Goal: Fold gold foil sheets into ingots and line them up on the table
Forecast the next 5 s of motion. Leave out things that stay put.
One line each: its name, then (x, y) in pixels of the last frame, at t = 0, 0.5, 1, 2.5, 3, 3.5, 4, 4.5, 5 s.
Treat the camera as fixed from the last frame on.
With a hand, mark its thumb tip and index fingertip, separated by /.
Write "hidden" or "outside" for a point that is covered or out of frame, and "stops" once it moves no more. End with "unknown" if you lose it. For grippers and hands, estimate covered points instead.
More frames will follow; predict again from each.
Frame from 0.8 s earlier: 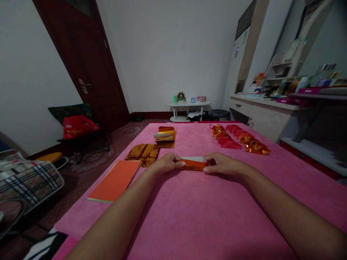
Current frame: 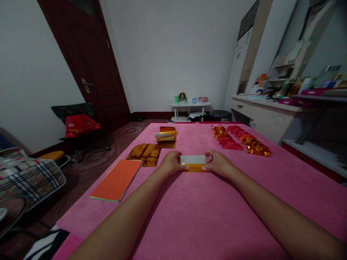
left hand: (188, 169)/(183, 157) (190, 168)/(183, 153) (184, 156)/(184, 155) (184, 156)/(183, 159) (184, 159)/(184, 158) (192, 177)/(192, 175) (192, 182)/(194, 175) (192, 172)/(191, 174) (189, 171)/(186, 173)
right hand: (204, 168)/(204, 156) (203, 169)/(208, 167) (210, 156)/(208, 156) (197, 172)/(196, 166) (198, 169)/(189, 170) (201, 172)/(194, 173) (202, 175)/(197, 174) (201, 176)/(198, 175) (201, 176)/(197, 172)

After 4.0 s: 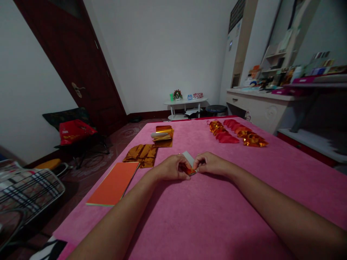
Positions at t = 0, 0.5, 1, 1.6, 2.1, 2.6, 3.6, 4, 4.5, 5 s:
left hand: (190, 179)/(192, 172) (190, 169)/(189, 171) (187, 169)/(184, 170) (186, 170)/(185, 170) (183, 170)/(186, 169) (193, 173)/(192, 173) (193, 175)/(198, 176) (191, 174)/(197, 174) (191, 175)/(194, 174) (193, 177)/(200, 175)
right hand: (200, 171)/(194, 171) (199, 172)/(196, 172) (199, 173)/(195, 169) (198, 173)/(191, 171) (192, 162)/(192, 163) (192, 159)/(192, 152) (201, 170)/(199, 171) (198, 168)/(200, 170) (199, 168)/(199, 168) (198, 167)/(198, 165)

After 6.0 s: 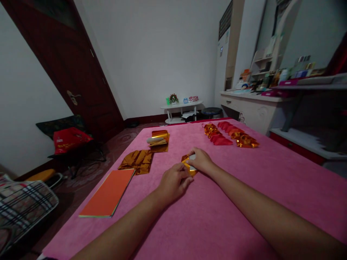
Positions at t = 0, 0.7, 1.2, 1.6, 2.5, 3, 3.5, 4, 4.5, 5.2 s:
gold foil sheet with white back: (189, 165) (189, 162) (192, 153) (198, 167) (200, 173) (198, 173) (199, 172) (202, 175) (186, 186) (185, 186)
left hand: (193, 179)/(192, 181) (191, 174)/(182, 168) (184, 157)/(182, 160) (191, 163)/(189, 166) (193, 166)/(190, 176) (192, 166)/(189, 175) (190, 163)/(189, 174) (189, 165)/(188, 175) (177, 172)/(172, 178) (183, 170)/(184, 168)
right hand: (187, 162)/(189, 155) (189, 159)/(187, 154) (199, 144)/(196, 146) (192, 156)/(194, 156) (191, 166)/(195, 168) (194, 171)/(194, 171) (193, 170)/(194, 170) (192, 162)/(200, 166) (193, 173)/(197, 177) (191, 182)/(188, 184)

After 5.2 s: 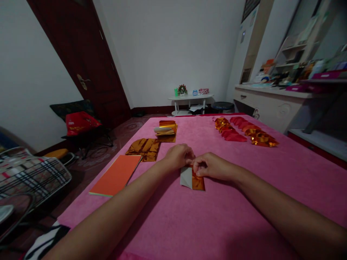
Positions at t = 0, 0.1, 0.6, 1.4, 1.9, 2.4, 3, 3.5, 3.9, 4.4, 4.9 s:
gold foil sheet with white back: (192, 178) (192, 178) (193, 173) (189, 174) (190, 174) (190, 175) (192, 165) (192, 174) stops
left hand: (191, 162)/(192, 160) (191, 165)/(192, 164) (194, 188)/(196, 183) (192, 195)/(193, 193) (192, 194)/(195, 187) (198, 200)/(197, 188) (209, 186)/(200, 183) (208, 203)/(200, 205) (195, 205)/(198, 195) (193, 202)/(196, 199) (194, 202)/(201, 189)
right hand: (199, 175)/(196, 176) (200, 175)/(197, 176) (213, 183)/(198, 178) (198, 178)/(201, 180) (198, 182)/(203, 183) (205, 192)/(200, 189) (207, 181)/(207, 183) (206, 182)/(202, 184) (204, 188)/(202, 186) (201, 180)/(203, 183) (200, 179)/(203, 183)

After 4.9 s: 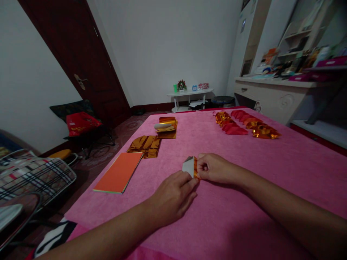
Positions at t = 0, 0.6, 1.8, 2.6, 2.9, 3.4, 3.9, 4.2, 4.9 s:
gold foil sheet with white back: (191, 169) (191, 168) (194, 176) (193, 167) stops
left hand: (196, 195)/(202, 182) (197, 194)/(201, 188) (195, 193)/(195, 192) (200, 184)/(199, 183) (200, 185)/(200, 182) (197, 183)/(200, 182) (193, 176)/(191, 179) (195, 176)/(190, 180) (195, 176)/(194, 169)
right hand: (201, 173)/(204, 177) (203, 175)/(205, 176) (201, 166)/(198, 168) (203, 163)/(199, 163) (203, 169)/(203, 169) (207, 177)/(203, 176) (208, 176)/(203, 177) (208, 175)/(203, 176) (205, 175)/(202, 175)

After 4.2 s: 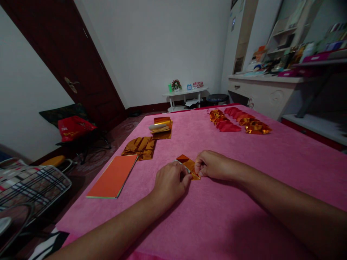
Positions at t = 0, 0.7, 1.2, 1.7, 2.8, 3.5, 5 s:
gold foil sheet with white back: (188, 167) (188, 167) (186, 164) (185, 168) (180, 175) (183, 175) (184, 175)
left hand: (190, 175)/(186, 179) (190, 175)/(189, 168) (189, 173)/(193, 174) (185, 157)/(184, 159) (166, 184)/(161, 175) (172, 176)/(174, 174) (175, 183)/(181, 182)
right hand: (203, 173)/(198, 175) (200, 174)/(197, 174) (197, 176)/(197, 173) (197, 176)/(197, 161) (196, 173)/(191, 172) (197, 173)/(191, 173) (199, 176)/(194, 181)

